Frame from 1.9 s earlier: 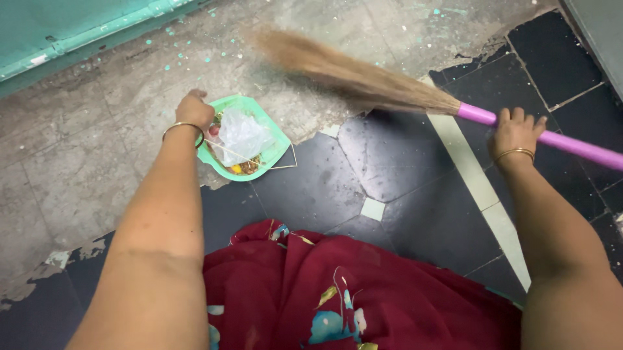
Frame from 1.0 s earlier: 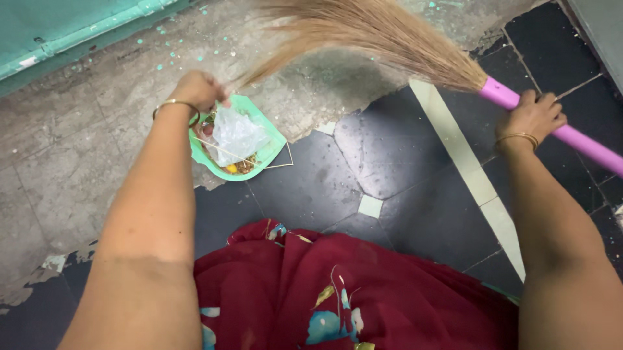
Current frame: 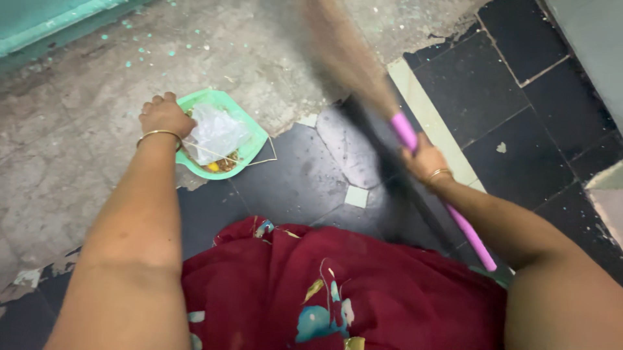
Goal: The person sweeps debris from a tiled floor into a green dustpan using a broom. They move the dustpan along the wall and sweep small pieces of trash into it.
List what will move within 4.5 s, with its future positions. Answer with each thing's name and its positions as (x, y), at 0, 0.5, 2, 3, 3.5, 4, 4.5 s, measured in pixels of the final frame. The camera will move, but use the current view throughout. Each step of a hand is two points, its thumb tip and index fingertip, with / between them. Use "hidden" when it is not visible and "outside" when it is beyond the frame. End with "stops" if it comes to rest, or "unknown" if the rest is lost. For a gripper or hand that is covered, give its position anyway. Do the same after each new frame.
grass broom with pink handle: (397, 117) (430, 159) (377, 140) (343, 149) (378, 124) (412, 62) (384, 34)
left hand: (194, 122)/(170, 100) (214, 116)/(194, 89) (213, 116)/(203, 92) (194, 131)/(162, 108) (197, 130)/(162, 111) (192, 134)/(158, 113) (189, 134)/(155, 120)
right hand: (403, 148)/(418, 142) (433, 193)/(449, 181) (384, 170)/(396, 158) (368, 176)/(370, 159) (393, 159)/(400, 148) (415, 105)/(431, 95) (391, 84)/(401, 49)

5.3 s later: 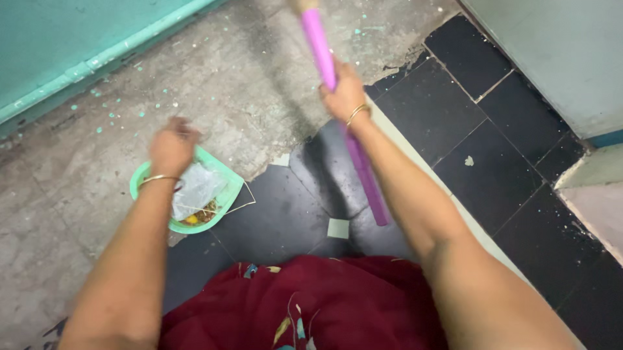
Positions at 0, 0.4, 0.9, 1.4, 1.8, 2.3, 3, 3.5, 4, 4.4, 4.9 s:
grass broom with pink handle: (311, 17) (310, 41) (329, 20) (212, 97) (243, 113) (346, 86) (334, 119) (337, 117) (336, 102) (309, 104) (314, 112)
left hand: (196, 134)/(186, 123) (327, 162)/(302, 132) (333, 159)/(316, 135) (324, 159)/(327, 148) (326, 162)/(327, 153) (307, 155)/(302, 141) (239, 146)/(226, 136) (230, 140)/(216, 130) (140, 152)/(105, 146) (172, 173)/(141, 158) (171, 200)/(160, 176)
right hand: (326, 84)/(335, 53) (309, 104)/(318, 81) (315, 91)/(329, 69) (274, 139)/(266, 108) (292, 139)/(288, 114) (382, 123)/(381, 119) (364, 145)/(370, 147) (351, 143)/(361, 120) (365, 138)/(369, 112) (337, 138)/(342, 111) (338, 141)/(345, 119)

